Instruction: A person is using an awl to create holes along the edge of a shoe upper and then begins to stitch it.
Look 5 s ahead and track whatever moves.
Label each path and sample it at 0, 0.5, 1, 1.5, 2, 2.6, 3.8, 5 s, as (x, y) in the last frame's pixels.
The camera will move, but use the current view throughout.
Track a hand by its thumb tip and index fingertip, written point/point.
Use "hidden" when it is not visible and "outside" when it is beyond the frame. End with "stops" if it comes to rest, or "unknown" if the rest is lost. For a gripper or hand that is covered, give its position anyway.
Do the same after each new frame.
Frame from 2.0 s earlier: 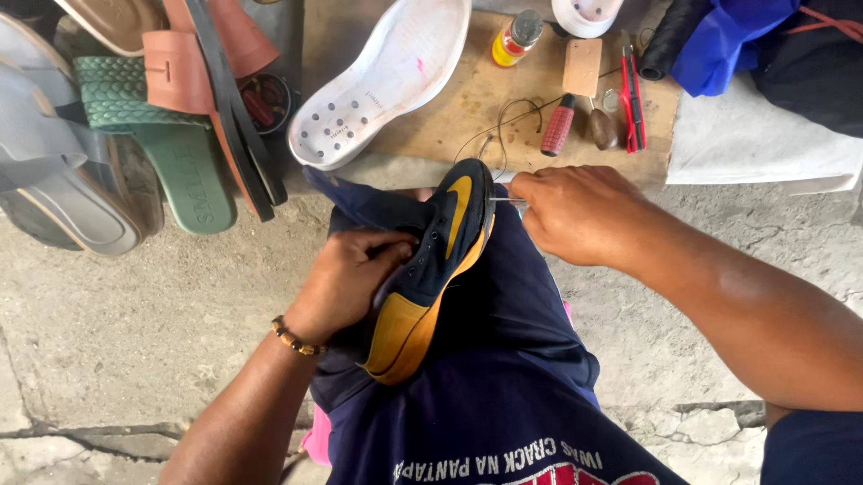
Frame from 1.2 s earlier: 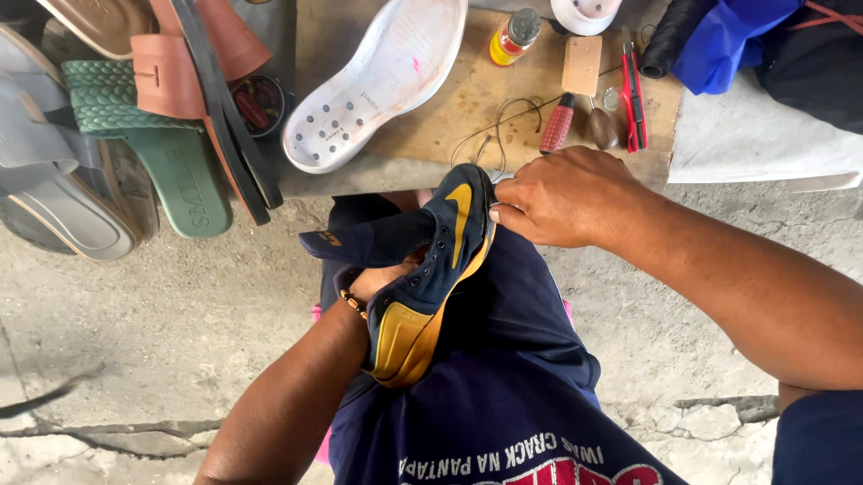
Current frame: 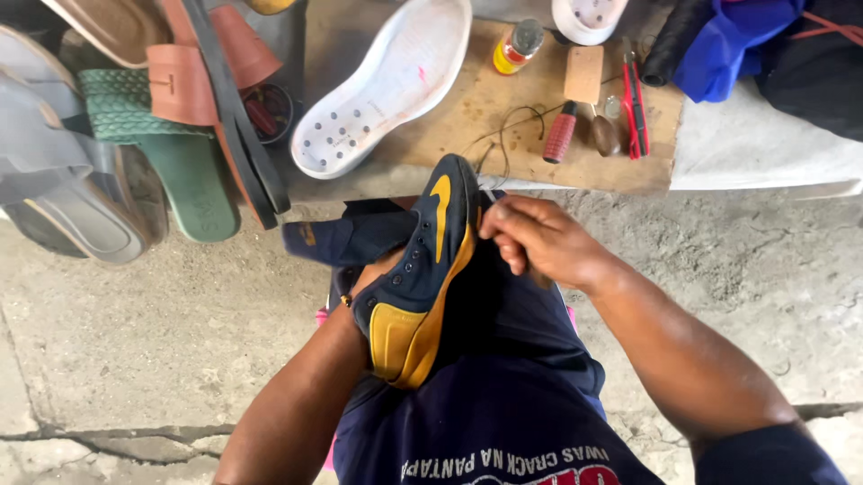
wooden-handled stitching awl: (512, 234) (515, 193) (549, 189) (520, 206) (524, 190) (529, 193) (525, 188) (503, 190)
left hand: (411, 245)/(408, 214) (410, 259)/(397, 222) (378, 241)/(378, 243) (409, 251)/(402, 222) (437, 222)/(427, 196) (404, 258)/(386, 227) (415, 254)/(421, 221) (372, 290)/(372, 315)
right hand: (498, 212)/(487, 232) (461, 218)/(498, 203) (513, 196)/(519, 188) (524, 206)/(513, 194) (486, 220)/(509, 195) (519, 190)/(508, 180) (506, 189)/(501, 153) (464, 204)/(507, 201)

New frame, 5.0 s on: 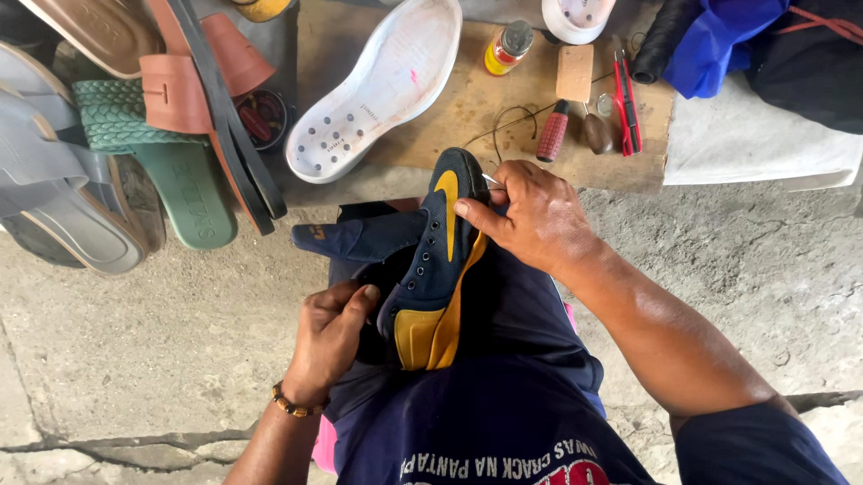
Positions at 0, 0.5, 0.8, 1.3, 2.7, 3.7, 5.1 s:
navy and yellow sneaker: (434, 263) (436, 263) (402, 294) (408, 287) (409, 281) (416, 278) (420, 288)
wooden-handled stitching awl: (499, 189) (542, 201) (574, 197) (499, 231) (503, 220) (477, 214) (479, 221)
left hand: (372, 291)/(373, 316) (496, 229)/(491, 232) (438, 263)/(442, 258) (445, 228)/(447, 225) (439, 221)/(434, 217) (454, 214)/(458, 231) (462, 228)/(463, 235)
right hand: (461, 204)/(504, 200) (522, 204)/(514, 182) (566, 215)/(548, 195) (512, 248)/(487, 213) (524, 222)/(487, 215) (508, 217)/(471, 218) (501, 228)/(478, 228)

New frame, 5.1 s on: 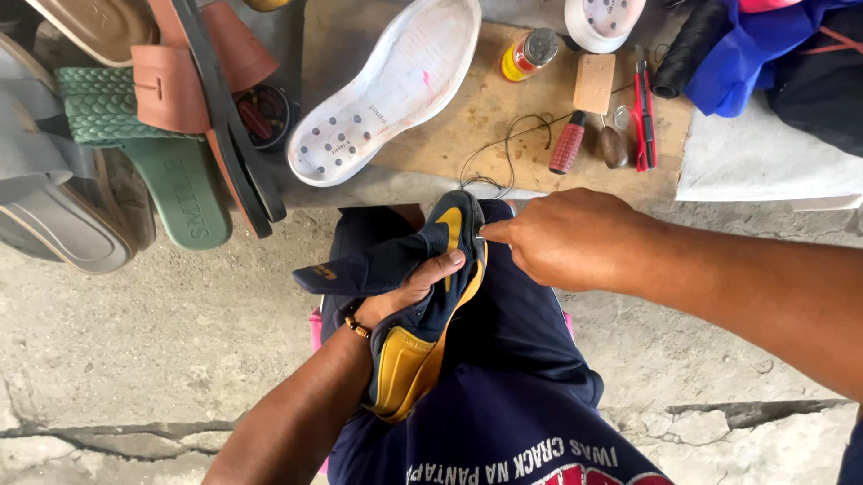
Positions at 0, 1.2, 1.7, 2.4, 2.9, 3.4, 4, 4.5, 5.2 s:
navy and yellow sneaker: (425, 303) (421, 302) (420, 301) (427, 301) (427, 289) (428, 285) (429, 287) (437, 279) (433, 285)
wooden-handled stitching awl: (491, 238) (520, 231) (524, 232) (514, 233) (508, 231) (521, 227) (508, 230) (521, 203) (531, 216)
left hand: (471, 244)/(471, 249) (311, 299)/(316, 300) (325, 275)/(324, 268) (416, 316)/(437, 271) (450, 274)/(452, 266) (440, 250)/(436, 248) (428, 270)/(435, 257) (429, 270)/(442, 261) (344, 287)/(353, 279)
right hand: (515, 249)/(488, 245) (541, 243)/(507, 224) (538, 241)/(512, 223) (531, 245)/(519, 237) (512, 235)/(527, 240) (498, 236)/(546, 235) (490, 238)/(501, 258) (482, 237)/(517, 225) (530, 217)/(520, 206)

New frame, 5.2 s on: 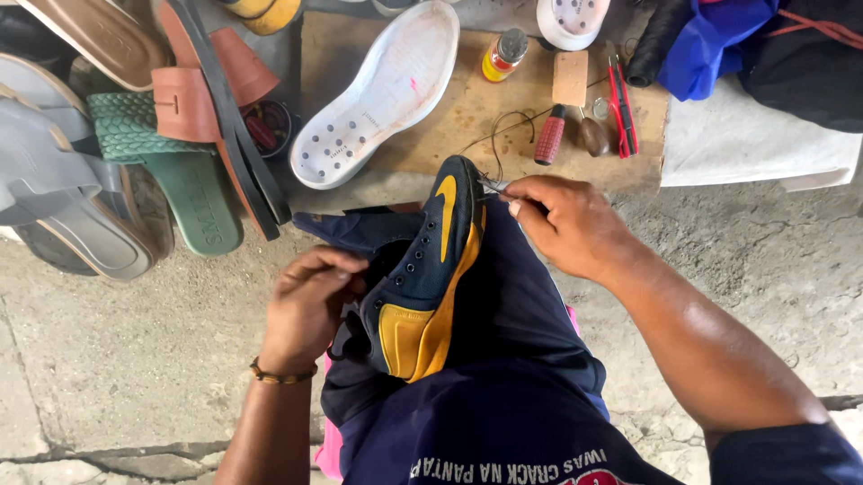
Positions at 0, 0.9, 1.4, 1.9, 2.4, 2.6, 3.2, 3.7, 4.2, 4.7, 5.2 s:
navy and yellow sneaker: (427, 271) (427, 266) (428, 266) (433, 265) (429, 265) (436, 265) (398, 291) (407, 289) (409, 284) (410, 283) (420, 285)
wooden-handled stitching awl: (515, 198) (604, 242) (558, 226) (502, 191) (500, 199) (550, 187) (573, 209) (507, 239) (499, 229) (499, 229) (489, 220)
left hand: (343, 276)/(351, 268) (382, 262)/(407, 260) (407, 262)/(422, 248) (407, 267)/(413, 275) (347, 274)/(327, 308) (383, 267)/(389, 285) (422, 254)/(414, 252) (439, 237)/(447, 241) (463, 227)/(454, 231) (450, 223)/(453, 226) (452, 220)/(453, 221)
right hand: (514, 199)/(504, 189) (630, 199)/(608, 196) (554, 186)/(556, 224) (458, 209)/(497, 199) (466, 207)/(501, 203) (520, 180)/(530, 156) (558, 225)/(545, 215) (518, 257)/(495, 220) (518, 243)/(491, 217) (520, 245)/(491, 218) (521, 229)/(488, 219)

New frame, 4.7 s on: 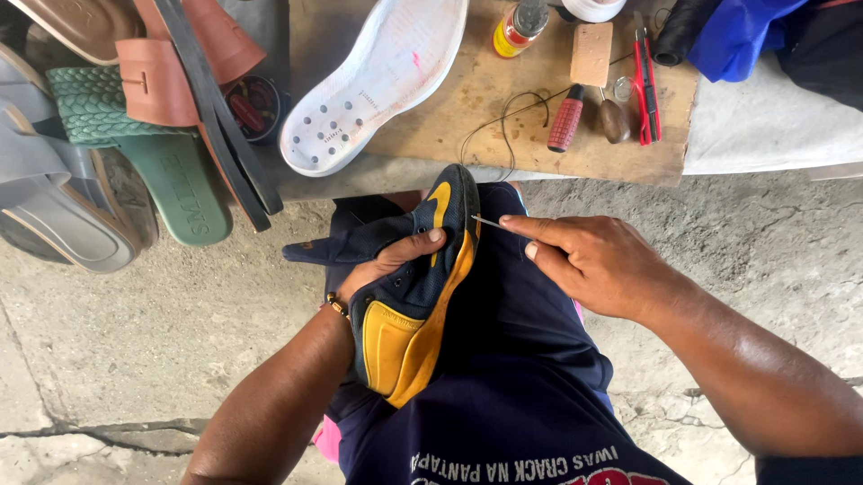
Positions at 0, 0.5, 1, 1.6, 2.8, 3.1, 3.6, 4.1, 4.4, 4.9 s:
wooden-handled stitching awl: (510, 229) (500, 220) (520, 218) (493, 217) (503, 212) (500, 212) (512, 214) (520, 220) (528, 225) (525, 218)
left hand: (458, 223)/(460, 224) (459, 219)/(460, 218) (451, 223)/(462, 212) (454, 210)/(457, 217) (480, 219)/(474, 222) (485, 216)/(477, 218) (409, 210)/(408, 222) (313, 268)/(318, 249) (399, 257)/(382, 202) (324, 264)/(326, 267)
right hand: (533, 248)/(502, 216) (536, 232)/(498, 219) (535, 226)/(498, 211) (536, 227)/(485, 215) (517, 221)/(482, 218) (508, 220)/(482, 216) (522, 222)/(497, 211) (535, 231)/(514, 213) stops

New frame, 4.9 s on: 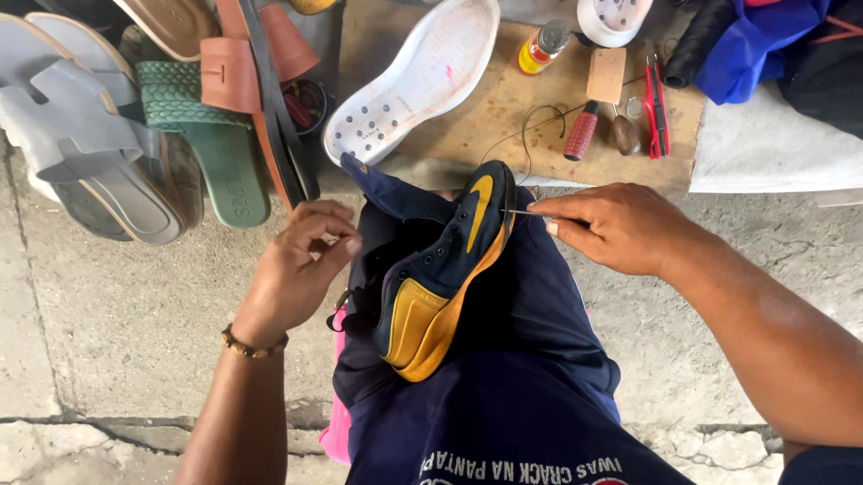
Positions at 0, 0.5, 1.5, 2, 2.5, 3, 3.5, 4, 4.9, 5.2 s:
navy and yellow sneaker: (442, 272) (441, 270) (444, 270) (448, 268) (444, 271) (447, 270) (447, 259) (456, 253) stops
wooden-handled stitching awl: (539, 214) (541, 215) (535, 211) (535, 207) (527, 203) (554, 202) (607, 229) (538, 200) (551, 205) (545, 202)
left hand: (355, 241)/(356, 246) (366, 244)/(362, 240) (457, 245)/(457, 249) (454, 243)/(456, 239) (416, 258)/(418, 248) (415, 269)/(414, 252) (443, 245)/(434, 220) (348, 235)/(343, 254) (442, 240)/(444, 216) (449, 242)/(443, 215)
right hand: (555, 227)/(532, 211) (555, 229)/(533, 212) (550, 220)/(537, 210) (548, 214)/(568, 222) (516, 208)/(545, 215) (513, 216)/(574, 218) (607, 173)/(586, 201) (488, 214)/(523, 209) (559, 210)/(547, 202) (544, 204)/(531, 194)

